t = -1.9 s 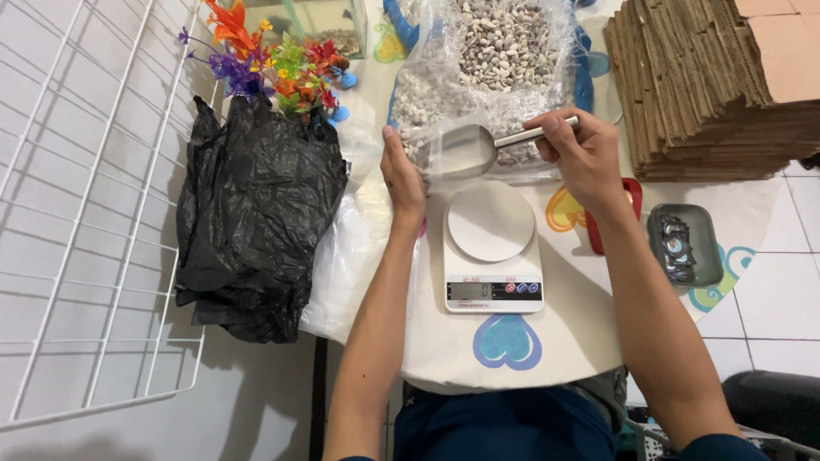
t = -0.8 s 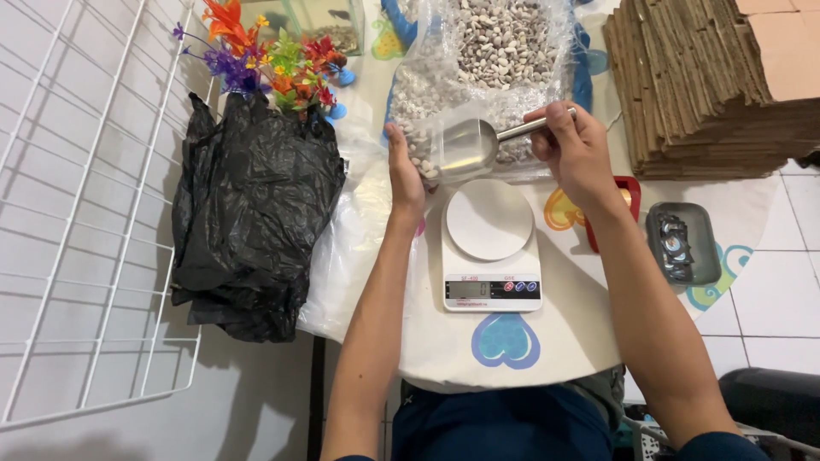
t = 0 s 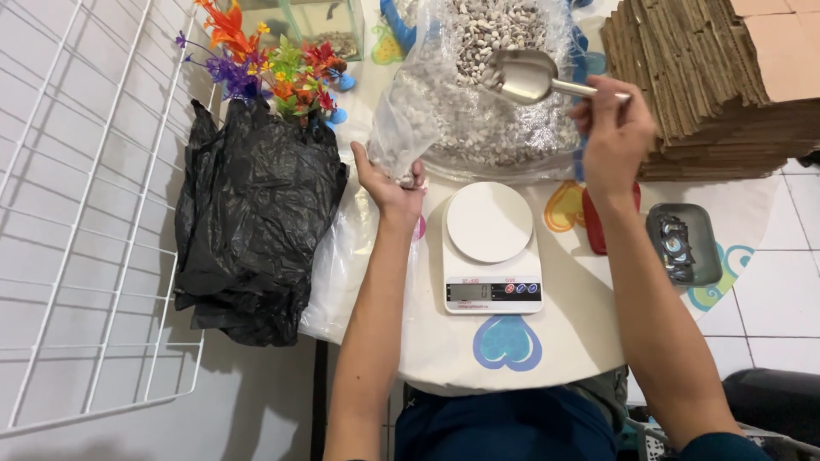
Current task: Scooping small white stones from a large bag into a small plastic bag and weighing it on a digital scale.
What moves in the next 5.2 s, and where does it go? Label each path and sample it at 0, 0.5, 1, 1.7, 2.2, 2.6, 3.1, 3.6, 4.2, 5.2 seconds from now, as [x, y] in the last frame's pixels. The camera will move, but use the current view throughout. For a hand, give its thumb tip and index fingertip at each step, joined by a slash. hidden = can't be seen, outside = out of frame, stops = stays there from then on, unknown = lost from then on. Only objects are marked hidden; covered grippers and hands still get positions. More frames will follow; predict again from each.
metal scoop: [539, 79] [538, 69] [527, 71] [527, 71] [527, 71] [527, 71] [527, 71] [527, 71] [527, 71] [555, 91]
small clear plastic bag of stones: [400, 143] [409, 144] [471, 187] [498, 199] [496, 201] [496, 201] [490, 195] [497, 196] [437, 155] [425, 153]
left hand: [354, 142]/[392, 136] [359, 133]/[408, 135] [444, 134]/[492, 139] [404, 126]/[434, 131] [386, 131]/[412, 145] [386, 132]/[412, 145] [396, 131]/[418, 145] [462, 134]/[495, 157] [384, 125]/[412, 129] [371, 148]/[373, 136]
right hand: [606, 83]/[588, 86] [540, 116]/[549, 87] [477, 196]/[477, 131] [519, 212]/[510, 189] [564, 178]/[516, 134] [562, 196]/[506, 151] [506, 201]/[502, 185] [483, 196]/[485, 171] [507, 158]/[520, 112] [651, 84]/[628, 98]

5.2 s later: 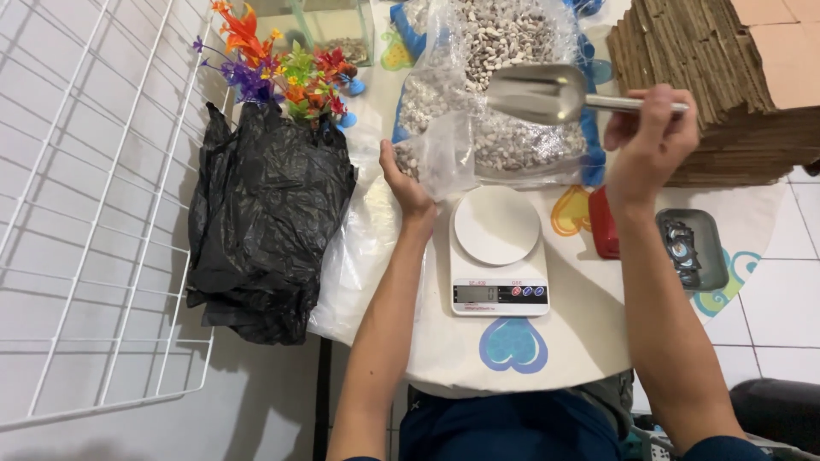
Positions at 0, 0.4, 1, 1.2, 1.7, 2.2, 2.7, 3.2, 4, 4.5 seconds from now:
metal scoop: [564, 96] [532, 140] [519, 148] [506, 149] [495, 157] [496, 155] [494, 155] [500, 146] [543, 77] [524, 81]
small clear plastic bag of stones: [434, 156] [437, 160] [439, 161] [441, 160] [443, 160] [447, 167] [454, 167] [447, 160] [412, 152] [422, 154]
left hand: [382, 150]/[383, 139] [383, 148]/[412, 136] [386, 145]/[407, 152] [390, 147]/[408, 157] [389, 137]/[411, 148] [399, 143]/[413, 129] [407, 134]/[416, 126] [397, 128]/[416, 114] [373, 142]/[409, 136] [378, 134]/[419, 133]
right hand: [659, 90]/[636, 104] [626, 100]/[607, 127] [607, 100]/[583, 126] [583, 105]/[563, 128] [559, 121]/[550, 138] [563, 121]/[551, 129] [563, 114]/[545, 130] [566, 109]/[541, 128] [577, 100]/[580, 89] [542, 133]/[547, 107]

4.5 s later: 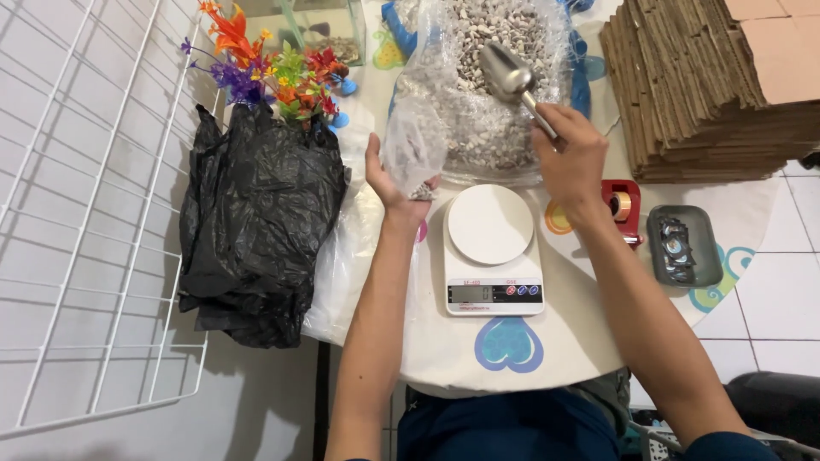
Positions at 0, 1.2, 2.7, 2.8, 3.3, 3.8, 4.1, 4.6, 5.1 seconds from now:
small clear plastic bag of stones: [414, 152] [463, 148] [497, 191] [497, 191] [497, 191] [497, 191] [497, 191] [486, 188] [446, 179]
left hand: [369, 133]/[411, 132] [420, 121]/[444, 119] [377, 135]/[433, 136] [371, 136]/[425, 138] [373, 135]/[426, 139] [375, 135]/[426, 139] [378, 135]/[427, 140] [441, 143]/[467, 156] [438, 133]/[476, 185]
right hand: [534, 130]/[538, 104] [471, 194]/[515, 115] [595, 110]/[521, 126] [597, 109]/[524, 126] [593, 111]/[520, 132] [551, 185]/[510, 139] [525, 197]/[507, 149] [500, 179]/[504, 172] [451, 142]/[454, 145]

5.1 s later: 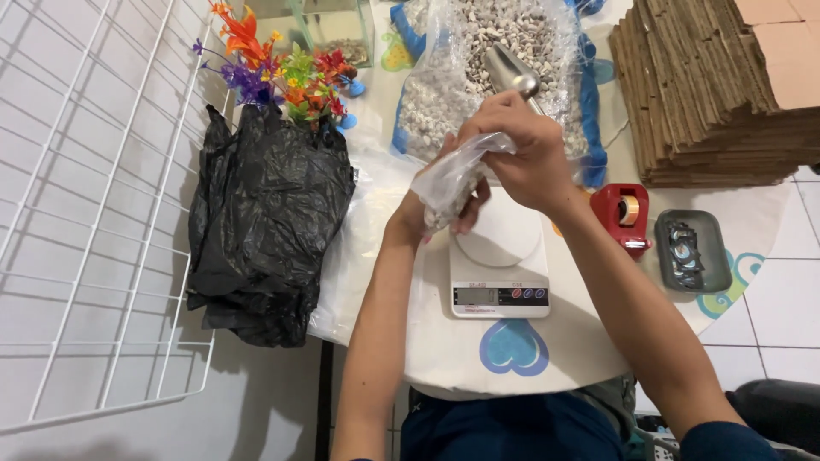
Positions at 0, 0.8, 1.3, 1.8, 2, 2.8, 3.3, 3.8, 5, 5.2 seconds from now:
metal scoop: [519, 79] [554, 48] [543, 73] [527, 79] [520, 81] [512, 78] [517, 83] [513, 87] [550, 82] [544, 92]
small clear plastic bag of stones: [455, 182] [438, 144] [439, 149] [442, 149] [441, 149] [442, 148] [417, 150] [417, 149] [437, 138] [442, 141]
left hand: [447, 136]/[485, 188] [391, 134]/[409, 136] [394, 139]/[410, 143] [393, 139]/[411, 151] [394, 139]/[411, 143] [396, 139]/[413, 142] [382, 140]/[396, 125] [383, 140]/[396, 125] [392, 139]/[407, 145] [392, 140]/[405, 139]
right hand: [461, 146]/[464, 148] [587, 72]/[589, 66] [596, 70]/[592, 85] [565, 80]/[563, 99] [559, 85]/[556, 104] [540, 95]/[540, 101] [552, 85]/[556, 93] [550, 89]/[552, 106] [614, 75]/[610, 93] [611, 75]/[610, 107]

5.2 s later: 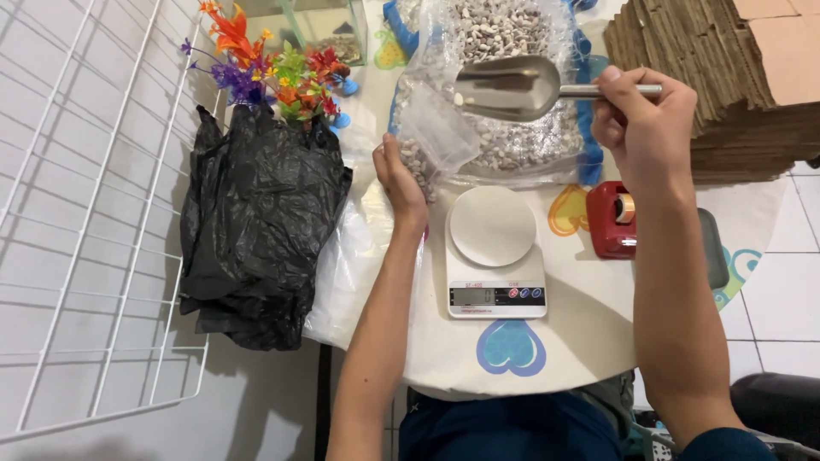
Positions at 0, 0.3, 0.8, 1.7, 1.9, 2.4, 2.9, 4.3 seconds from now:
metal scoop: [536, 88] [512, 105] [542, 69] [501, 77] stops
small clear plastic bag of stones: [434, 140] [432, 141] [407, 143] [440, 164] [464, 182] [485, 180] [489, 194] [489, 194]
left hand: [384, 139]/[397, 138] [386, 139]/[399, 138] [376, 136]/[407, 132] [427, 140]/[480, 140] [439, 142]/[495, 158] [382, 120]/[439, 114] [374, 130]/[413, 122] [371, 134]/[408, 123]
right hand: [604, 71]/[602, 103] [574, 82]/[580, 106] [608, 64]/[606, 89] [475, 165]/[473, 114] [467, 194]/[464, 163] [501, 188]/[495, 171] [548, 219]/[501, 146] [545, 213]/[505, 148]

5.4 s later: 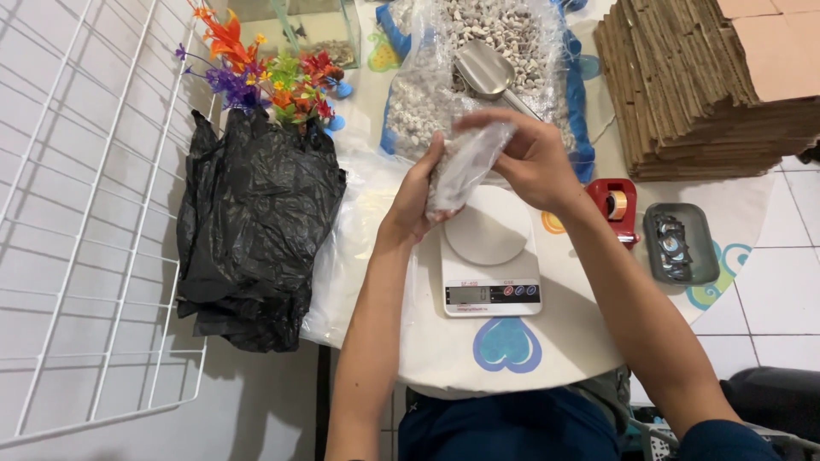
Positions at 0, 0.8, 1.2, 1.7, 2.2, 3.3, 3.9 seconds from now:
metal scoop: [493, 77] [493, 77] [493, 77] [524, 74] [551, 82] [487, 130] [490, 126]
small clear plastic bag of stones: [464, 170] [462, 153] [433, 140] [436, 139] [440, 140] [450, 148] [449, 148]
left hand: [439, 137]/[474, 165] [417, 128]/[426, 130] [383, 130]/[412, 144] [381, 134]/[416, 140] [384, 136]/[391, 128] [403, 129]/[416, 134] [403, 126]/[419, 140]
right hand: [464, 153]/[461, 114] [487, 159]/[491, 144] [509, 123]/[529, 107] [550, 86]/[562, 76] [620, 70]/[613, 66] [533, 108]/[528, 103] [541, 101]/[533, 100]

